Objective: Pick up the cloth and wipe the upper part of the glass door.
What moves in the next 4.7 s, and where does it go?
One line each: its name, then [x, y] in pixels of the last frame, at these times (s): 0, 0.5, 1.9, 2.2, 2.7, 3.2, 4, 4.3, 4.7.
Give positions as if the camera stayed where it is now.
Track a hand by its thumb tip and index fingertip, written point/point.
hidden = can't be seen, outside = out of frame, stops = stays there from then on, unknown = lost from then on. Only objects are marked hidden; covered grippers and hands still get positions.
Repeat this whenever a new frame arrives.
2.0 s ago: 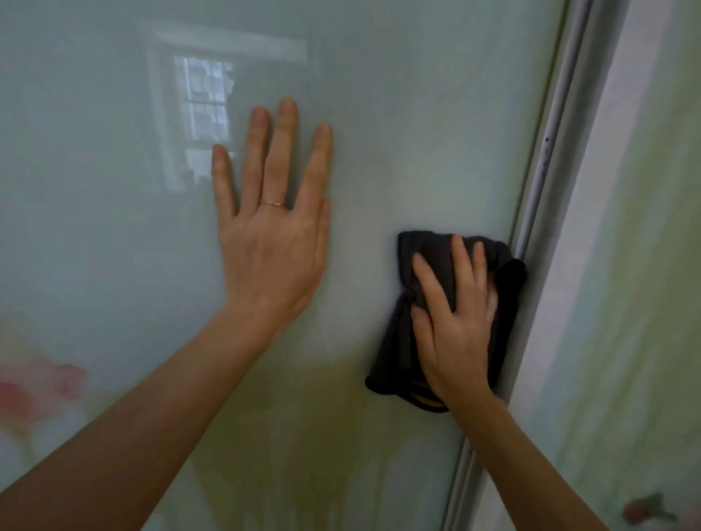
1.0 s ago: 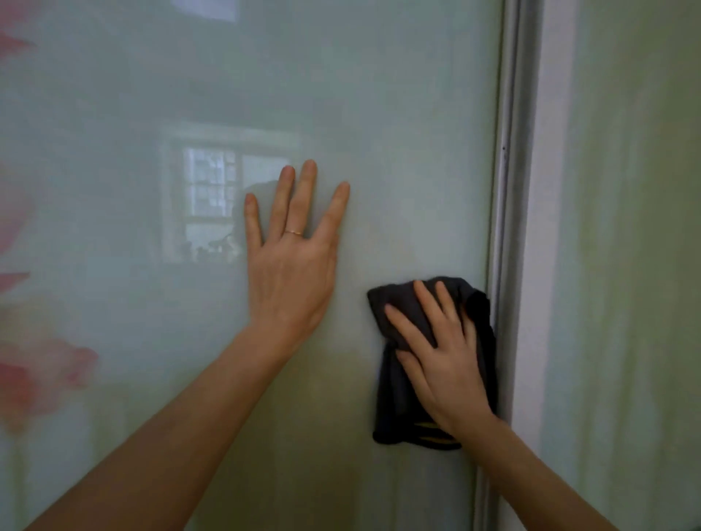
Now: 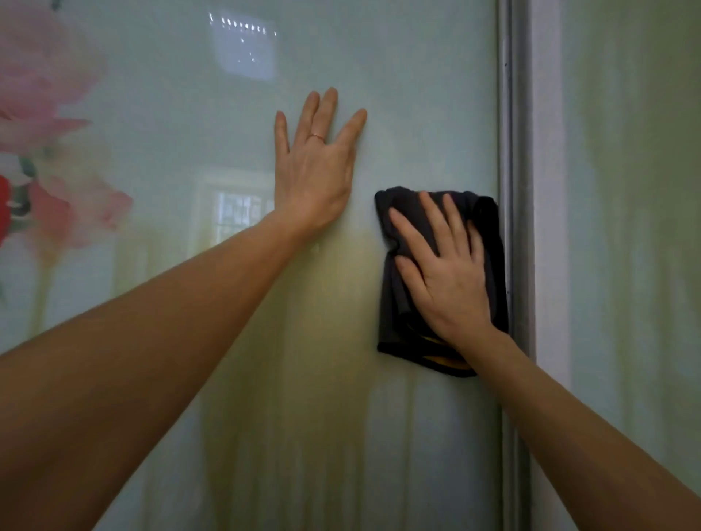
dark gray folded cloth: [441, 280] [443, 262] [407, 266] [375, 284] [329, 280] [299, 272] [359, 289] [301, 302] [253, 292]
left hand: [343, 141]/[355, 100] [343, 144]/[355, 103] [259, 111]/[268, 74] [254, 113]/[262, 77] [248, 119]/[262, 85] [239, 122]/[254, 81] [209, 131]/[229, 91] [205, 132]/[226, 94] [190, 139]/[212, 95]
right hand: [403, 249]/[401, 207] [421, 238]/[403, 190] [364, 228]/[361, 187] [328, 253]/[320, 212] [278, 254]/[269, 210] [247, 233]/[251, 190] [320, 244]/[338, 204] [244, 274]/[240, 227] [199, 255]/[206, 205]

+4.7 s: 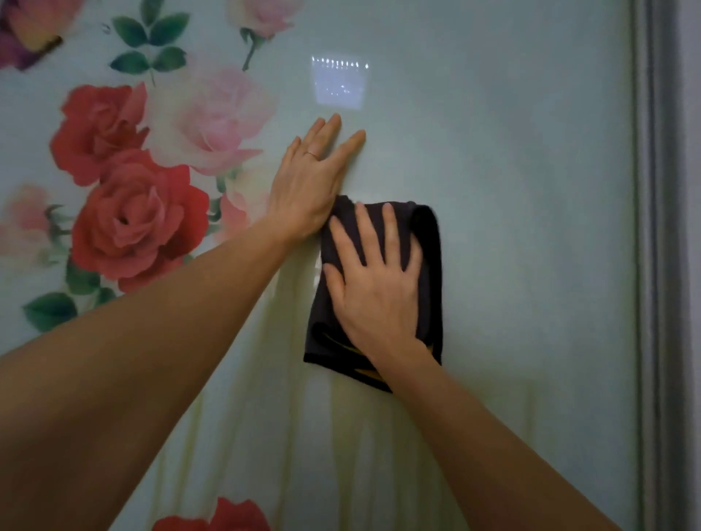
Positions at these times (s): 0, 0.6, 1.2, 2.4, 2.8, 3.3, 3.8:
dark gray folded cloth: [376, 292] [332, 279] [327, 268] [250, 241] [270, 208] [215, 232] [180, 257]
left hand: [332, 161]/[352, 124] [252, 170]/[276, 133] [249, 165]/[256, 129] [182, 200]/[179, 159] [136, 207]/[143, 168] [94, 218]/[105, 179] [86, 220]/[93, 180]
right hand: [335, 256]/[342, 215] [286, 252]/[285, 214] [294, 223]/[312, 188] [207, 214]/[203, 180] [218, 171]/[238, 136] [167, 200]/[183, 165] [132, 249]/[123, 215]

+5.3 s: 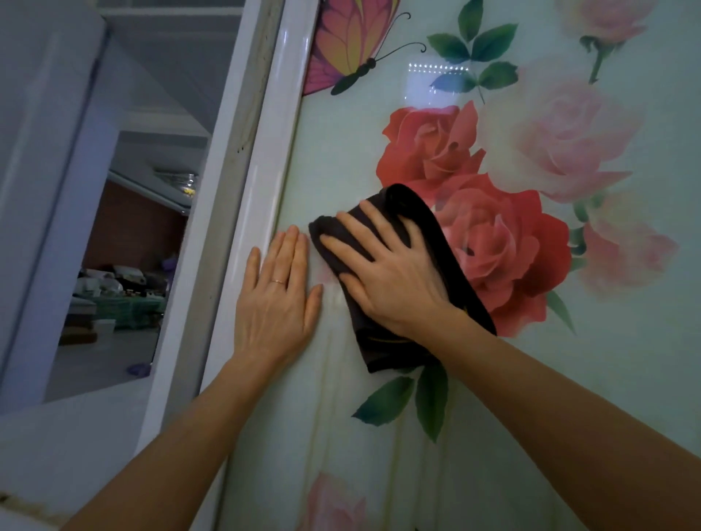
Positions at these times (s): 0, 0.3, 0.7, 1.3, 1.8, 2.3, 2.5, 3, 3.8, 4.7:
dark gray folded cloth: [399, 279] [362, 262] [355, 297] [372, 352] [385, 340] [362, 334] [422, 348] [406, 342] [547, 368] [596, 379]
left hand: [315, 279]/[296, 234] [273, 290]/[265, 231] [261, 283]/[268, 236] [296, 282]/[293, 245] [291, 282]/[287, 245] [296, 284]/[301, 248] [299, 284]/[304, 246] [306, 289]/[304, 246] [373, 302]/[368, 257] [417, 314]/[417, 265]
right hand: [343, 261]/[332, 228] [314, 246]/[304, 221] [303, 281]/[295, 248] [326, 327]/[331, 281] [346, 311]/[357, 268] [319, 304]/[331, 262] [383, 314]/[395, 272] [366, 309]/[372, 267] [502, 323]/[514, 280] [553, 324]/[577, 285]

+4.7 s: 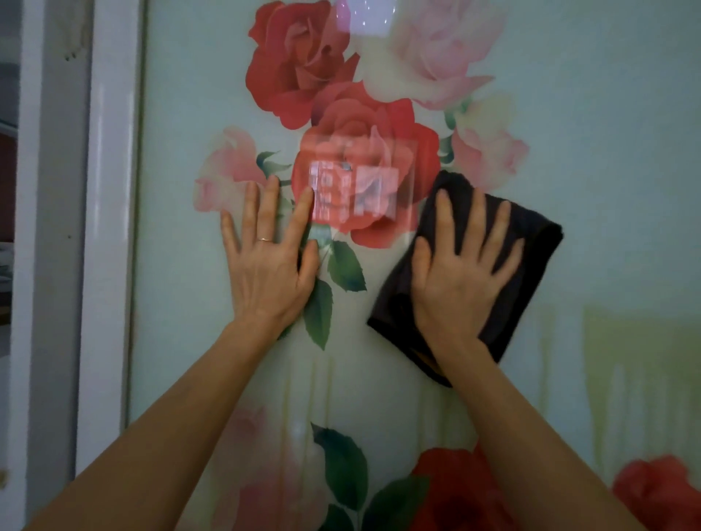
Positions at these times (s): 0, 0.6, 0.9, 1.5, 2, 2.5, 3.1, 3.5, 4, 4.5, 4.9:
dark gray folded cloth: [463, 277] [517, 296] [481, 296] [517, 293] [542, 294] [611, 311] [662, 325] [681, 337] outside outside outside
left hand: [307, 236]/[301, 186] [352, 237]/[349, 186] [392, 240]/[391, 190] [438, 243]/[426, 196] [456, 248]/[449, 200] [454, 249]/[447, 200] [489, 258]/[492, 207] [542, 261]/[555, 214] [605, 276]/[613, 230] [644, 291]/[654, 245] [647, 293]/[653, 244]
right hand: [430, 233]/[451, 194] [482, 257]/[503, 217] [436, 261]/[443, 218] [483, 259]/[486, 218] [501, 260]/[514, 216] [580, 260]/[611, 224] [635, 274]/[668, 242] [626, 306]/[631, 263] [650, 318]/[651, 275] [697, 320]/outside outside

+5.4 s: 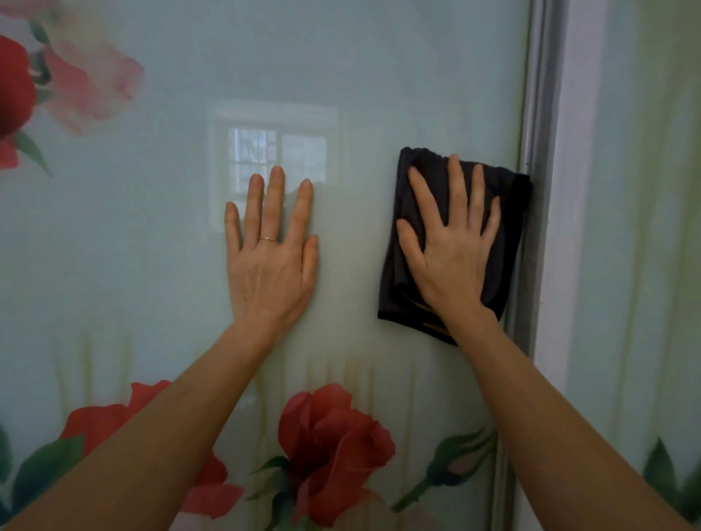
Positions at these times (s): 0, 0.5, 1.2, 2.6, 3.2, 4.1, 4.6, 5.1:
dark gray folded cloth: [452, 244] [449, 319] [451, 384] [420, 411] [379, 417] [334, 360] [302, 420] [293, 438]
left hand: [304, 231]/[295, 180] [303, 231]/[296, 180] [302, 233]/[295, 181] [305, 233]/[297, 183] [303, 236]/[299, 189] [221, 268]/[219, 223] [214, 282]/[210, 238] [212, 283]/[212, 239]
right hand: [406, 214]/[421, 170] [399, 286]/[422, 243] [409, 354]/[424, 316] [371, 385]/[380, 343] [324, 402]/[314, 363] [291, 333]/[290, 293] [258, 400]/[234, 372] [250, 418]/[216, 398]

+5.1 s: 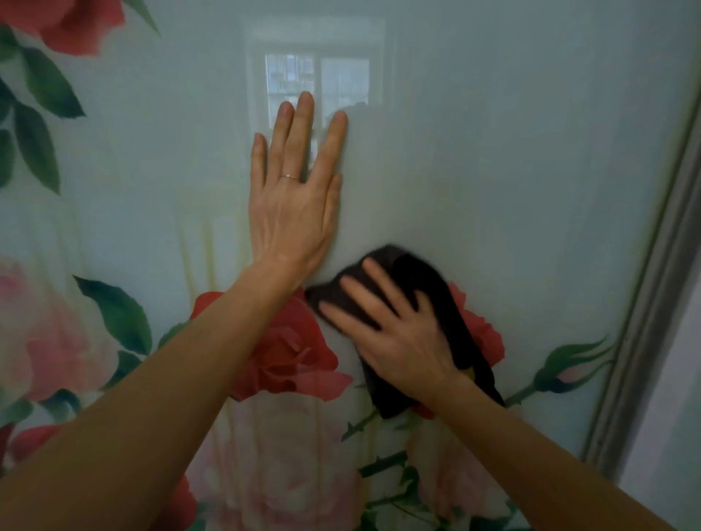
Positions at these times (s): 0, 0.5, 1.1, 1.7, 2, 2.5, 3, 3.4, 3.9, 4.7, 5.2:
dark gray folded cloth: [406, 331] [360, 291] [299, 295] [259, 280] [266, 257] [261, 259] [284, 247] [235, 258] [228, 229] [259, 269] [181, 267]
left hand: [326, 166]/[328, 111] [265, 145]/[287, 89] [215, 128]/[226, 70] [141, 118]/[128, 54] [139, 119]/[123, 56] [129, 127]/[120, 69] [131, 127]/[120, 68] [134, 129]/[120, 70] [132, 128]/[121, 72] [74, 135]/[60, 78] [25, 147]/[21, 95]
right hand: [359, 311]/[329, 289] [323, 251]/[313, 214] [255, 264]/[238, 221] [215, 246]/[199, 201] [223, 217]/[224, 169] [222, 218]/[233, 170] [247, 204]/[261, 156] [192, 229]/[184, 177] [178, 199]/[165, 148] [222, 232]/[232, 188] [143, 238]/[139, 188]

